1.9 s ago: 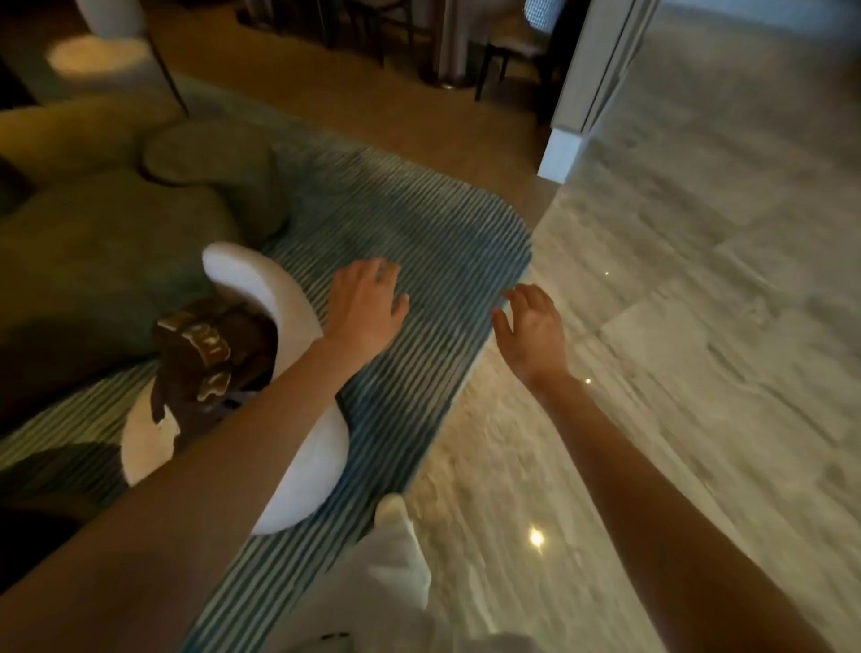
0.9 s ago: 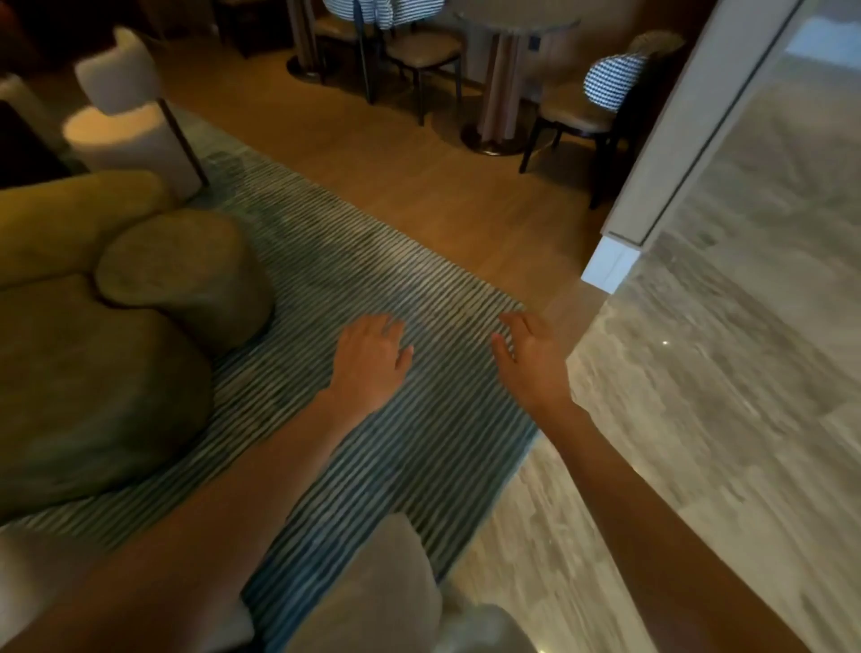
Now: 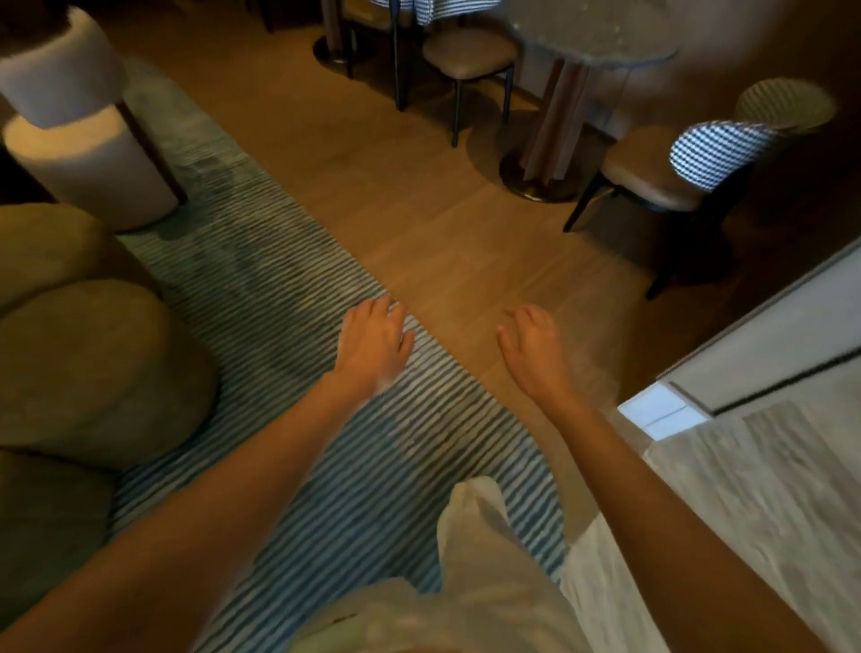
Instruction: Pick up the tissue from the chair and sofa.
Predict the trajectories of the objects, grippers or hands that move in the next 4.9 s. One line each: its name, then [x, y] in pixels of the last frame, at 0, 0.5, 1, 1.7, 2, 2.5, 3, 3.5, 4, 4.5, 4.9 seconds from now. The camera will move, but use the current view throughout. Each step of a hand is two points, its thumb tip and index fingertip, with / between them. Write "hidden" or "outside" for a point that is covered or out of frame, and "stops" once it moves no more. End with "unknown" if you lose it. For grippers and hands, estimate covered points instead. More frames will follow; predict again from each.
left hand: [412, 327]/[401, 305] [424, 176]/[410, 166] [410, 66]/[400, 58] outside outside outside outside outside outside outside outside
right hand: [503, 332]/[508, 318] [486, 164]/[487, 151] [457, 55]/[459, 48] outside outside outside outside outside outside outside outside

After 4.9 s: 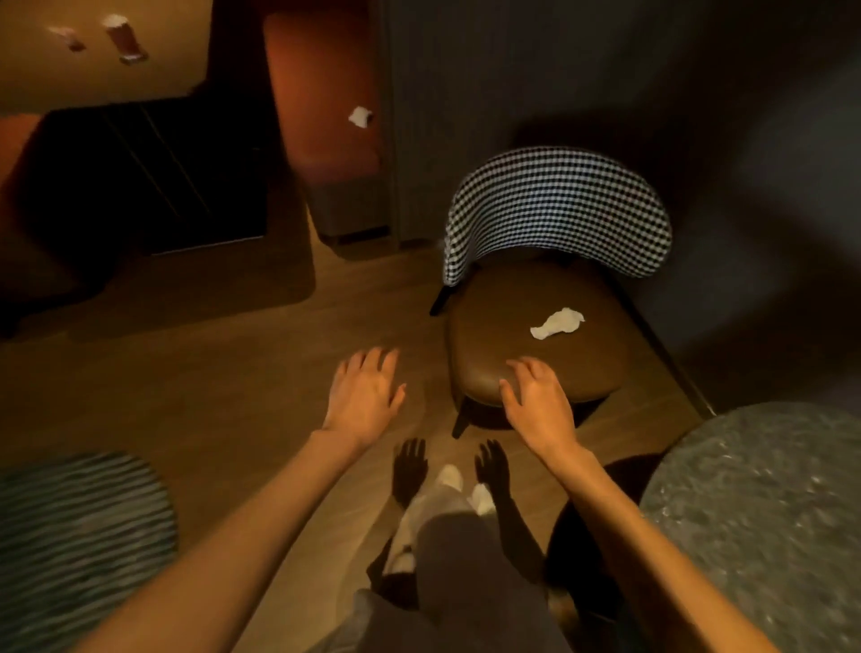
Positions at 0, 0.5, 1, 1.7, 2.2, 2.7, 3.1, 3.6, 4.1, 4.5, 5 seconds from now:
crumpled white tissue: [558, 323] [558, 323] [558, 323] [549, 327] [568, 239] [428, 174] [324, 166] [295, 115] [293, 52] [317, 61] [351, 106]
left hand: [405, 382]/[396, 346] [512, 264]/[507, 260] [527, 277]/[531, 267] [509, 324]/[511, 314] [531, 241]/[521, 241] [370, 202]/[365, 188] [266, 170]/[258, 160] [244, 108]/[236, 96] [251, 52]/[251, 45] [287, 52]/[290, 41] [345, 111]/[348, 96]
right hand: [503, 380]/[509, 359] [579, 293]/[582, 286] [593, 292]/[612, 294] [552, 325]/[559, 316] [578, 228]/[579, 232] [437, 168]/[438, 150] [328, 162]/[332, 144] [295, 107]/[302, 100] [293, 48]/[301, 42] [317, 56]/[327, 53] [351, 103]/[358, 102]

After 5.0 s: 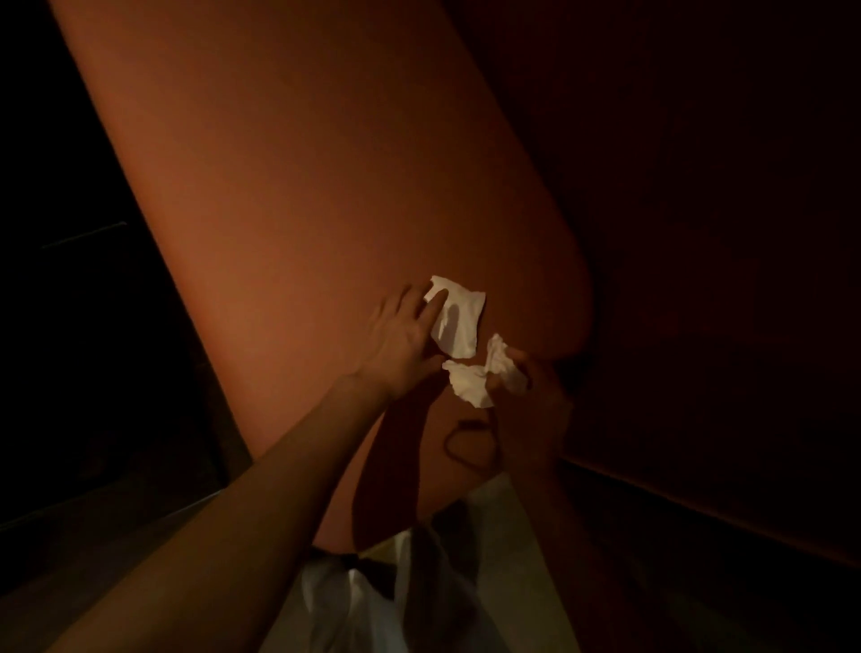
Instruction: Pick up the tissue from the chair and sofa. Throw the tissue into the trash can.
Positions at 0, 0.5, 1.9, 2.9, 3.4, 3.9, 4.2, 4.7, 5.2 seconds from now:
left hand: [445, 358]/[440, 289] [456, 341]/[464, 295] unknown
right hand: [487, 373]/[502, 358] [494, 351]/[503, 347] unknown

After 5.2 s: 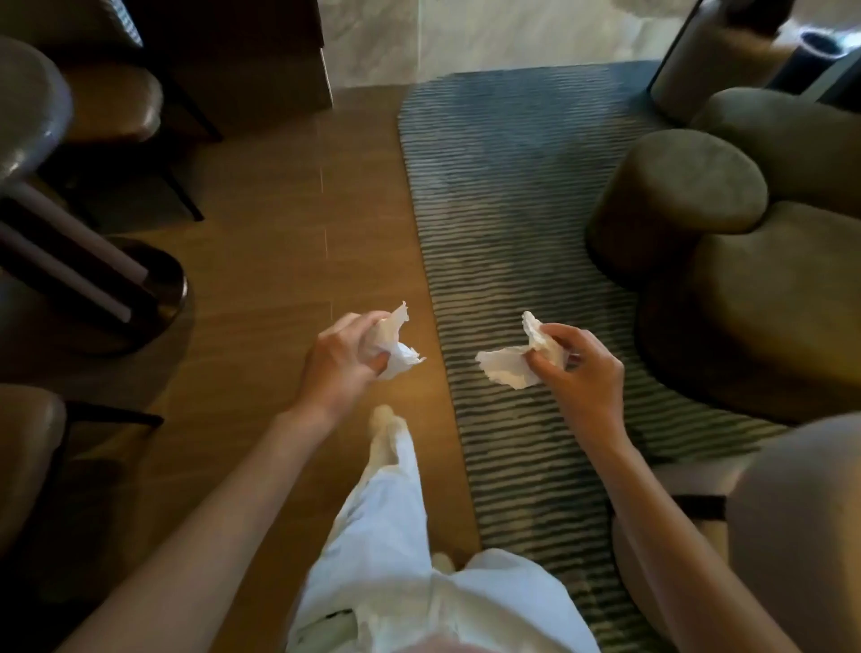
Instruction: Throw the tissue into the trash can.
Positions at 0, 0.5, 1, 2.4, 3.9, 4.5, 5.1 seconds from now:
crumpled white tissue: [519, 358] [467, 134] [439, 11] outside outside outside outside
crumpled white tissue: [394, 343] [380, 121] [374, 9] outside outside outside outside
left hand: [386, 355]/[392, 315] [375, 131]/[378, 101] [373, 17]/outside outside outside outside outside
right hand: [530, 352]/[540, 329] [470, 116]/[479, 105] outside outside outside outside outside

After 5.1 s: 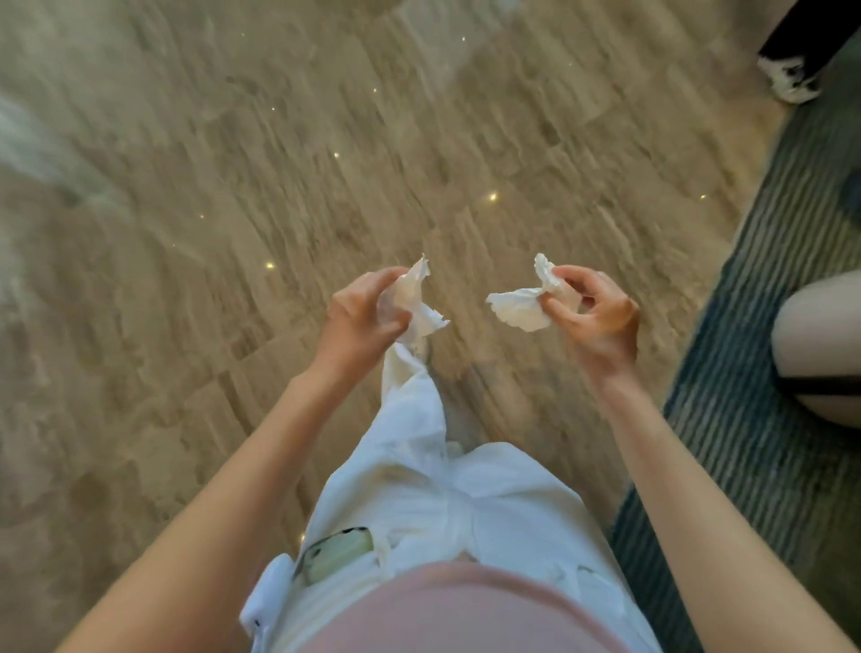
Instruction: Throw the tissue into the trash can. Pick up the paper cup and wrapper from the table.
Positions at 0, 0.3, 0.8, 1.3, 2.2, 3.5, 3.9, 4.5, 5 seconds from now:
crumpled white tissue: [531, 299] [560, 199] [703, 78] [824, 21] outside outside outside stops
crumpled white tissue: [414, 302] [457, 122] outside outside outside outside hidden hidden hidden
left hand: [404, 317]/[407, 275] [445, 131]/[458, 97] outside outside outside outside outside outside outside
right hand: [542, 296]/[548, 274] [573, 140]/[587, 123] outside outside outside outside outside outside outside

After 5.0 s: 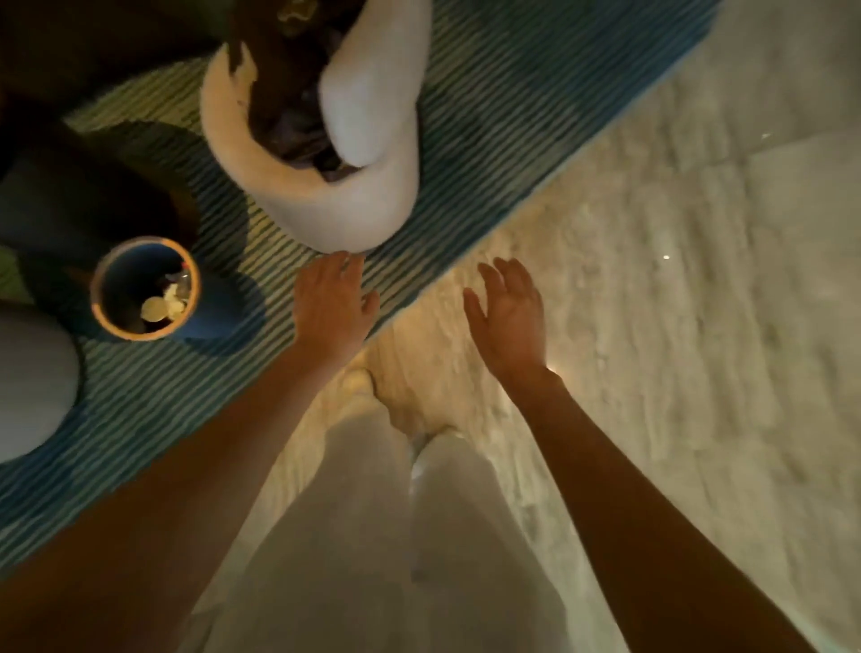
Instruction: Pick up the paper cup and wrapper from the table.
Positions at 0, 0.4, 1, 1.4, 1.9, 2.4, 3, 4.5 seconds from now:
left hand: [374, 287]/[357, 253] [536, 157]/[524, 121] outside outside outside outside outside outside
right hand: [472, 289]/[484, 262] [647, 175]/[661, 157] outside outside outside outside outside outside

